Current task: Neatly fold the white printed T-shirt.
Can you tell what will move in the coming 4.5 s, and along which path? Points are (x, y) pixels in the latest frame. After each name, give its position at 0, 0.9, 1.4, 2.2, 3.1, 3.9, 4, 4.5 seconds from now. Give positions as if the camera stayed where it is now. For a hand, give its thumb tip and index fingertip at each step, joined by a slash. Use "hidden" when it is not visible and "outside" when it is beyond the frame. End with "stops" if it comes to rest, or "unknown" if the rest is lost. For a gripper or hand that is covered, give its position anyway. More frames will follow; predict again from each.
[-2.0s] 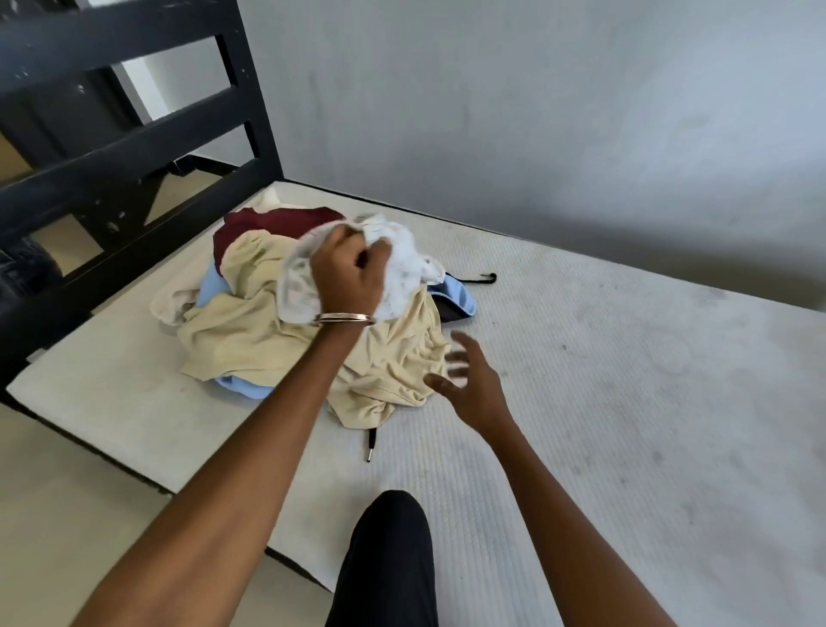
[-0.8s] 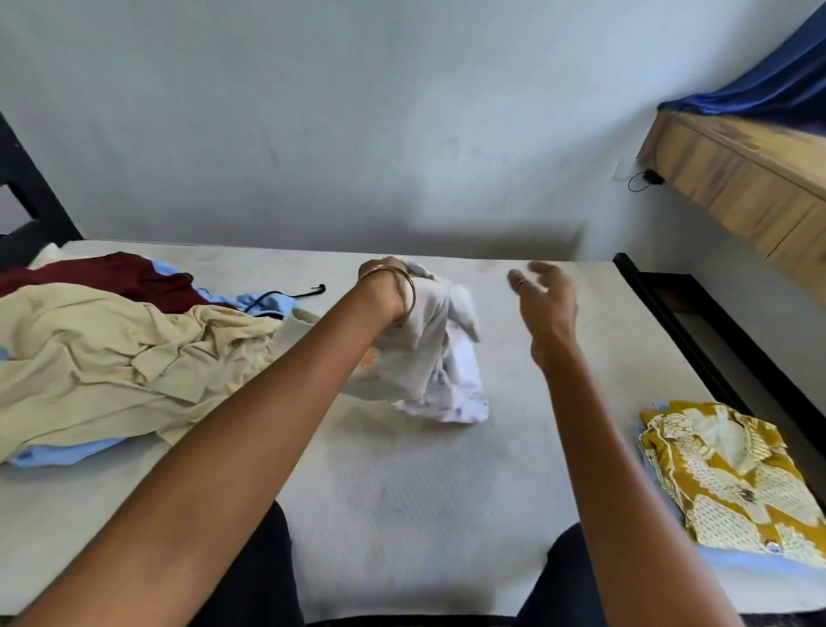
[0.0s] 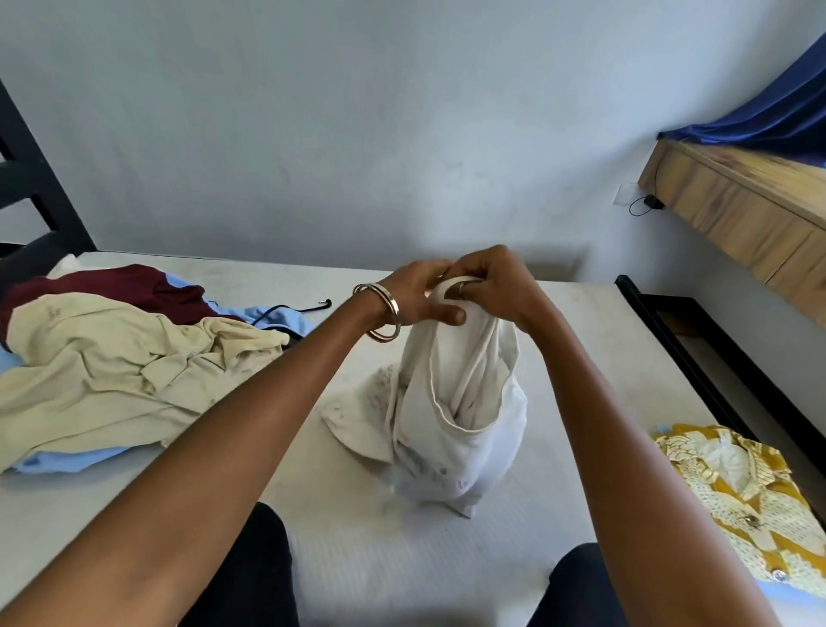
white printed T-shirt: (449, 407) (454, 322) (452, 387) (406, 342) (438, 354) (415, 411) (411, 377) (420, 248)
left hand: (468, 314)/(459, 275) (358, 253)/(335, 254) (408, 302)/(381, 278) (361, 189)/(361, 191) (373, 226)/(383, 218) (313, 354)/(301, 351) (350, 314)/(356, 326) (319, 272)/(317, 221)
right hand: (456, 293)/(445, 285) (571, 218)/(567, 224) (488, 283)/(514, 301) (452, 351)/(462, 353) (506, 280)/(511, 275) (511, 386)/(511, 390) (503, 335)/(497, 332) (571, 305)/(552, 261)

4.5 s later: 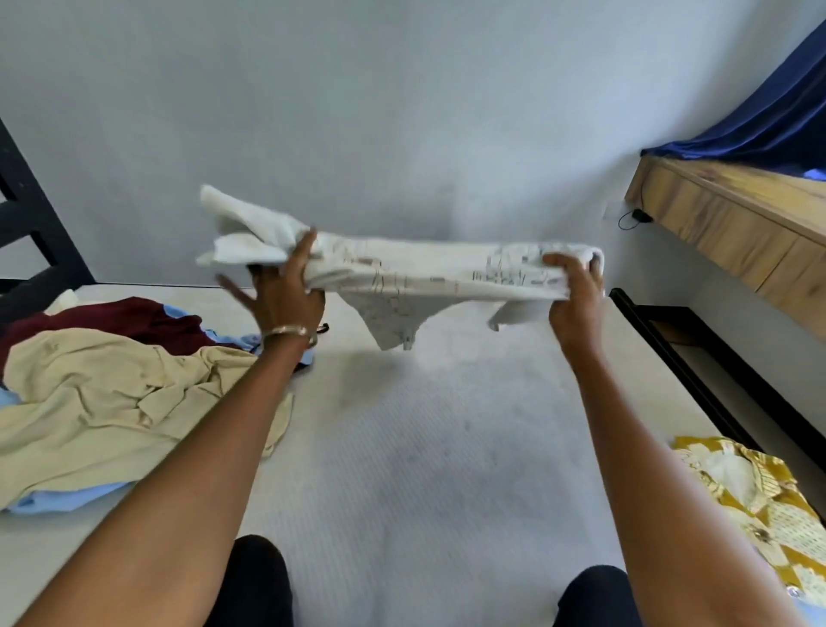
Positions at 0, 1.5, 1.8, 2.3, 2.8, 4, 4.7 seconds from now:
white printed T-shirt: (413, 274) (425, 446) (425, 443) (425, 448) (434, 436) (428, 420) (431, 423)
left hand: (314, 301)/(311, 252) (345, 529)/(348, 523) (336, 523)/(339, 512) (317, 554)/(345, 513) (312, 502)/(319, 493) (315, 482)/(308, 485) (302, 464)/(292, 460)
right hand: (563, 324)/(542, 281) (587, 553)/(588, 543) (572, 574)/(561, 560) (498, 594)/(491, 544) (516, 573)/(506, 554) (533, 494)/(543, 502) (417, 457)/(416, 442)

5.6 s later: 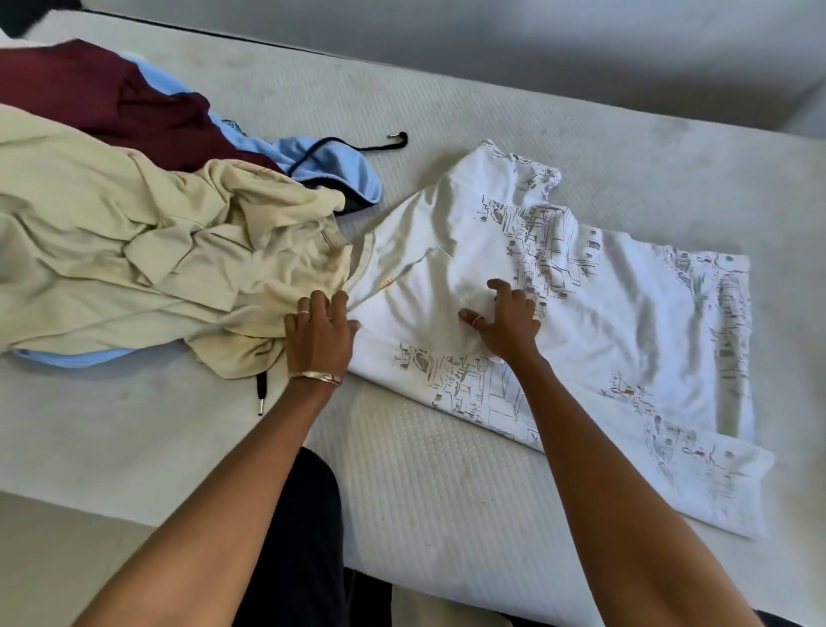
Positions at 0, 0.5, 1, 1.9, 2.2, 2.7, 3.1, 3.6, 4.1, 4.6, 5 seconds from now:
white printed T-shirt: (549, 334) (537, 334) (533, 328) (553, 337) (539, 334) (536, 330) (536, 329) (532, 327) (538, 324) (542, 331) (541, 337)
left hand: (357, 330)/(344, 312) (412, 372)/(422, 326) (412, 370)/(421, 319) (345, 298)/(373, 348) (361, 317)/(369, 342) (368, 347)/(368, 343) (385, 347)/(361, 345) (472, 412)/(492, 377) (485, 418)/(489, 353) (493, 243)/(522, 218) (516, 234)/(535, 195)
right hand: (462, 317)/(488, 290) (478, 370)/(507, 356) (562, 401)/(582, 385) (487, 314)/(476, 306) (531, 396)/(515, 385) (518, 322)/(519, 323) (501, 372)/(531, 336) (659, 429)/(670, 423) (582, 426)/(587, 395) (658, 300)/(665, 265) (660, 287)/(686, 257)

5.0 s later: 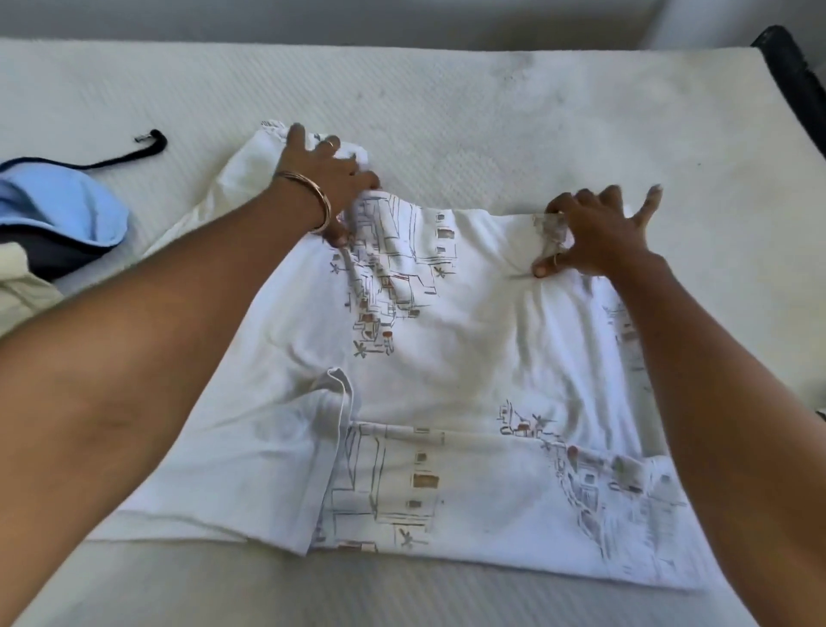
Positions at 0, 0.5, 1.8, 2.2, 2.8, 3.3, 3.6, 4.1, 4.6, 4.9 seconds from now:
white printed T-shirt: (413, 368) (413, 409) (389, 448) (402, 440) (398, 471) (430, 434) (407, 434) (394, 430) (393, 424) (389, 416)
left hand: (344, 241)/(359, 184) (213, 231)/(215, 232) (142, 471)/(136, 455) (133, 454)/(129, 455) (173, 383)/(146, 365) (179, 345)/(169, 262) (112, 276)/(118, 274) (267, 385)/(268, 324) (319, 487)/(351, 415) (316, 455)/(345, 452)
right hand: (539, 269)/(561, 223) (675, 324)/(660, 315) (376, 508)/(371, 452) (269, 517)/(229, 461) (198, 454)/(217, 368) (322, 397)/(349, 327) (367, 394)/(375, 322) (412, 415)/(441, 343) (556, 453)/(595, 393) (611, 492)/(601, 419)

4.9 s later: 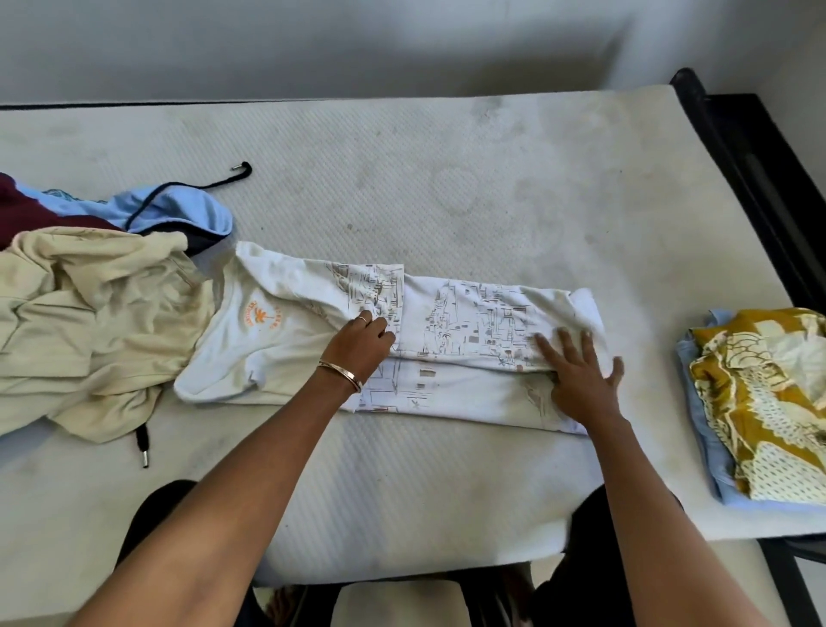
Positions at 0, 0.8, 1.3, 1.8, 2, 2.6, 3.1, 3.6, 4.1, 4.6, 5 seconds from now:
white printed T-shirt: (403, 339) (412, 345) (410, 341) (417, 342) (418, 341) (406, 338) (400, 338) (403, 335) (401, 332) (400, 314) (398, 309)
left hand: (357, 357)/(376, 353) (278, 349)/(270, 345) (279, 348)/(279, 333) (281, 351)/(281, 326) (242, 341)/(242, 342) (340, 354)/(350, 339) (342, 328)/(343, 310) (338, 326)/(330, 302) (355, 285)/(342, 302) (364, 311)/(354, 285) (339, 311)/(331, 291)
right hand: (549, 382)/(542, 336) (312, 336)/(325, 313) (343, 314)/(341, 293) (341, 313)/(341, 305) (341, 314)/(346, 299) (364, 282)/(335, 268) (384, 308)/(375, 291) (478, 351)/(469, 323) (532, 362)/(523, 340) (500, 360)/(501, 339) (548, 333)/(547, 320)

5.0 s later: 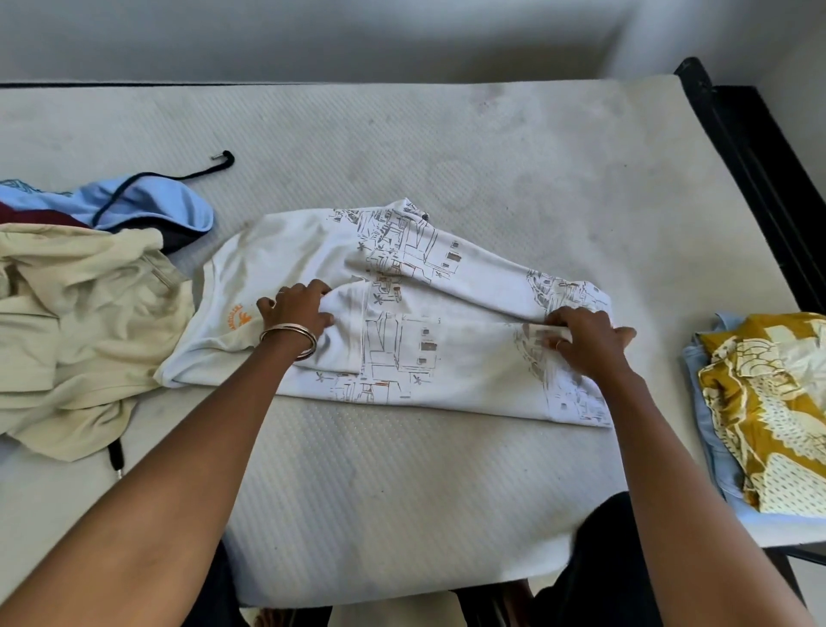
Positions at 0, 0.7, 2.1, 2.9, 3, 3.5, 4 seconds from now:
white printed T-shirt: (394, 313) (398, 318) (400, 317) (404, 323) (404, 322) (417, 326) (406, 348)
left hand: (331, 315)/(322, 293) (307, 324)/(293, 312) (380, 409)/(381, 399) (384, 224)/(385, 191) (388, 226)/(387, 199) (351, 245)/(353, 227) (289, 362)/(287, 342)
right hand: (552, 339)/(550, 325) (459, 408)/(453, 400) (608, 376)/(632, 371) (512, 278)/(520, 271) (517, 282)/(529, 275) (561, 298)/(568, 293) (491, 379)/(486, 350)

